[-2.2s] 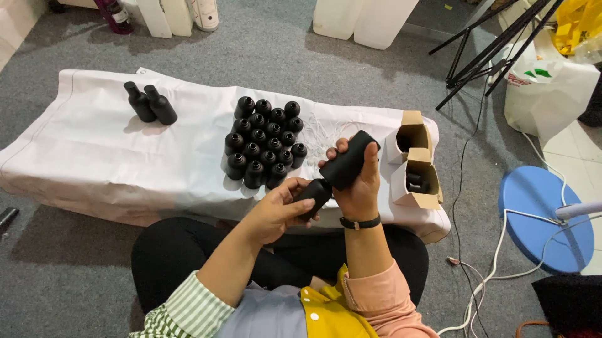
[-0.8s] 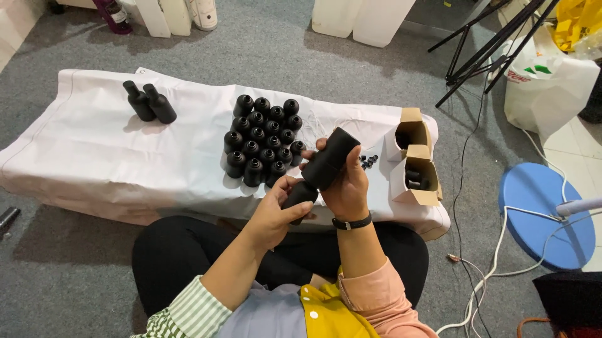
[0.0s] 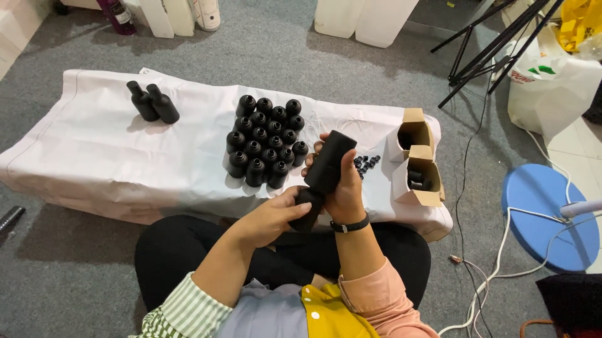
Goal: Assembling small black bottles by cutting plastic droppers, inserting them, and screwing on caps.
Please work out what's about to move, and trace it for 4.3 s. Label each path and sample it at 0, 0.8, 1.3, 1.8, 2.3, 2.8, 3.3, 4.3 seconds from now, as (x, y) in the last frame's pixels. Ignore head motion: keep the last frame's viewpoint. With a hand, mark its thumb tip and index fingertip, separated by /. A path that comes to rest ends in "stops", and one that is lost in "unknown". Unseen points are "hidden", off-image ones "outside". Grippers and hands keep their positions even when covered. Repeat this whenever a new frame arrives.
small matte black bottle: (306, 208) (300, 202) (298, 199) (301, 200) (301, 200) (301, 204) (289, 200) (284, 184)
black cylindrical pressing tool: (330, 162) (326, 158) (320, 149) (318, 149) (325, 151) (322, 156) (371, 124) (358, 136)
left hand: (313, 202)/(317, 192) (314, 204)/(309, 193) (297, 180)/(301, 185) (299, 182)/(310, 192) (306, 187)/(306, 186) (304, 195)/(305, 190) (297, 196)/(296, 188) (292, 186)/(288, 170)
right hand: (359, 150)/(324, 136) (338, 146)/(316, 143) (342, 141)/(311, 131) (340, 141)/(311, 128) (337, 144)/(314, 142) (333, 145)/(310, 147) (373, 115)/(372, 114) (312, 141)/(318, 128)

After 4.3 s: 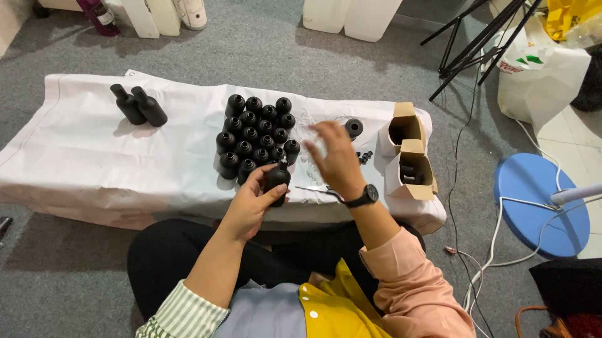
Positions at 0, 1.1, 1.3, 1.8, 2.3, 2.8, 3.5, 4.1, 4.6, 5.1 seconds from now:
small matte black bottle: (277, 183) (282, 182) (282, 166) (299, 169) (296, 175) (300, 179) (301, 177) (299, 177) (304, 180) (306, 185)
left hand: (285, 186)/(280, 169) (299, 190)/(287, 167) (300, 168)/(283, 152) (300, 150)/(298, 146) (300, 151)/(300, 149) (298, 149)/(299, 152) (296, 150)/(306, 154) (300, 151)/(305, 153) (305, 159)/(303, 153) (301, 158)/(302, 158)
right hand: (303, 140)/(309, 126) (280, 162)/(296, 161) (301, 159)/(290, 144) (294, 178)/(300, 155) (302, 178)/(299, 162) (327, 172)/(301, 165) (326, 177)/(298, 169) (316, 178)/(294, 166) (304, 182)/(299, 169) (328, 178)/(287, 181)

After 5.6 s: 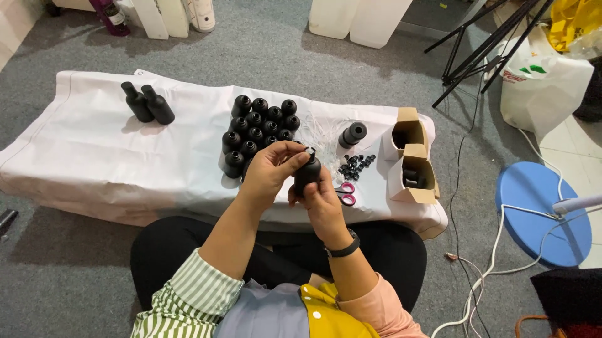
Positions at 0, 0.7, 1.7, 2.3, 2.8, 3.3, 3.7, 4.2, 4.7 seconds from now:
small matte black bottle: (308, 173) (306, 185) (309, 179) (309, 182) (306, 185) (309, 182) (301, 181) (300, 181) (294, 193)
left hand: (308, 157)/(307, 149) (309, 154)/(310, 157) (310, 160)/(310, 156) (308, 159)/(311, 158) (308, 156)/(317, 157) (308, 169)/(324, 165) (306, 179)/(313, 159) (308, 186)/(311, 166) (290, 175)/(304, 179)
right hand: (313, 181)/(304, 167) (316, 179)/(300, 169) (307, 183)/(303, 172) (310, 187)/(306, 173) (320, 183)/(294, 174) (327, 182)/(300, 179) (328, 161)/(322, 143) (316, 164)/(304, 161) (310, 169)/(297, 168)

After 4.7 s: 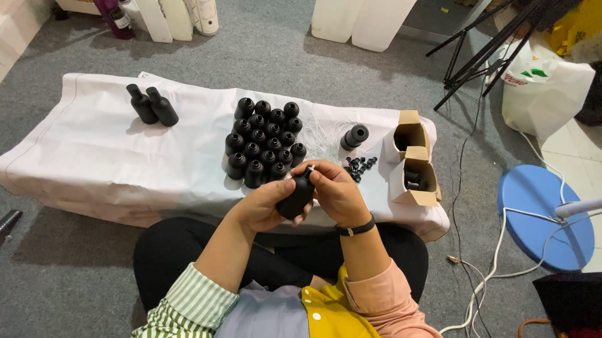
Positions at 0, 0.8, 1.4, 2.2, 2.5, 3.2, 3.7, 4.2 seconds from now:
small matte black bottle: (295, 195) (300, 201) (299, 183) (281, 172) (281, 169) (276, 170) (275, 172) (276, 175)
left hand: (291, 178)/(305, 182) (293, 188)/(309, 204) (313, 194)/(306, 181) (297, 178)/(282, 159) (296, 174)/(284, 159) (265, 159)/(275, 163) (265, 158)/(280, 161) (263, 157)/(281, 163)
right hand: (311, 172)/(298, 171) (319, 170)/(305, 177) (315, 166)/(303, 162) (352, 178)/(356, 168) (356, 173)/(357, 168) (353, 172)/(351, 165) (344, 172)/(342, 172) (347, 175)/(347, 169)

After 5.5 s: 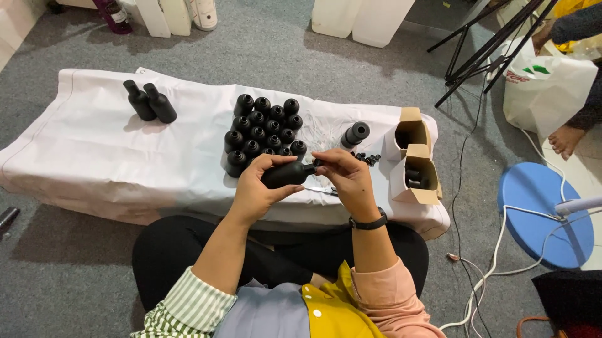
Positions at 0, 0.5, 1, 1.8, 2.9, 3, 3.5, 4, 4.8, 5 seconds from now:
small matte black bottle: (285, 174) (281, 174) (283, 176) (285, 176) (287, 176) (287, 177) (293, 179) (290, 186) stops
small black spray nozzle cap: (318, 164) (329, 168) (324, 170) (322, 170) (320, 171) (320, 171) (317, 163) (300, 167) (298, 157) (298, 156)
left hand: (304, 190)/(295, 160) (301, 191)/(288, 158) (302, 193)/(293, 161) (302, 191)/(295, 162) (304, 191)/(297, 161) (304, 192)/(296, 161) (312, 189)/(294, 168) (293, 185)/(287, 176) (268, 168)/(298, 182) (272, 161)/(304, 179)
right hand: (317, 167)/(315, 153) (335, 168)/(331, 161) (334, 168)/(325, 162) (335, 163)/(321, 164) (328, 161)/(321, 164) (330, 159)/(321, 158) (327, 159)/(319, 157) (301, 160)/(300, 159) (307, 159)/(302, 145) (296, 173)/(296, 146)

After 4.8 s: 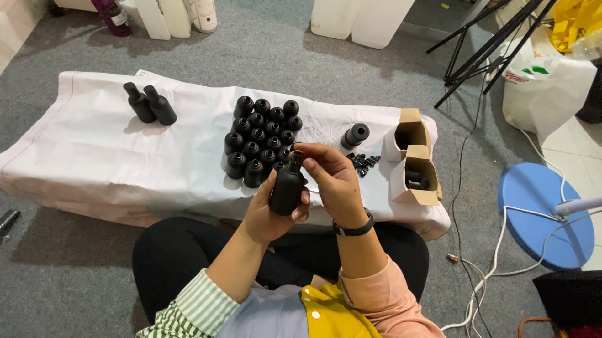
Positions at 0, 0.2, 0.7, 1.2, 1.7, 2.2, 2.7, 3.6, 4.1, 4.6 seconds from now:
small matte black bottle: (287, 190) (288, 190) (294, 193) (296, 190) (290, 184) (290, 187) (307, 192) (313, 204) (310, 200) (309, 199)
small black spray nozzle cap: (297, 158) (297, 157) (299, 156) (300, 155) (301, 155) (298, 158) (320, 153) (313, 167) stops
left hand: (267, 169)/(297, 183) (271, 161)/(303, 180) (293, 177)/(302, 190) (286, 163)/(306, 186) (274, 156)/(301, 177) (273, 158)/(303, 181) (281, 160)/(276, 175) (308, 168)/(311, 162) (300, 159)/(306, 153) (303, 169)/(306, 160)
right hand: (306, 160)/(300, 146) (295, 174)/(295, 147) (298, 168)/(303, 155) (300, 163)/(307, 156) (279, 205)/(304, 147) (275, 201)/(300, 150) (313, 198)/(326, 142) (315, 209)/(330, 142) (306, 200)/(326, 146) (304, 194)/(313, 154)

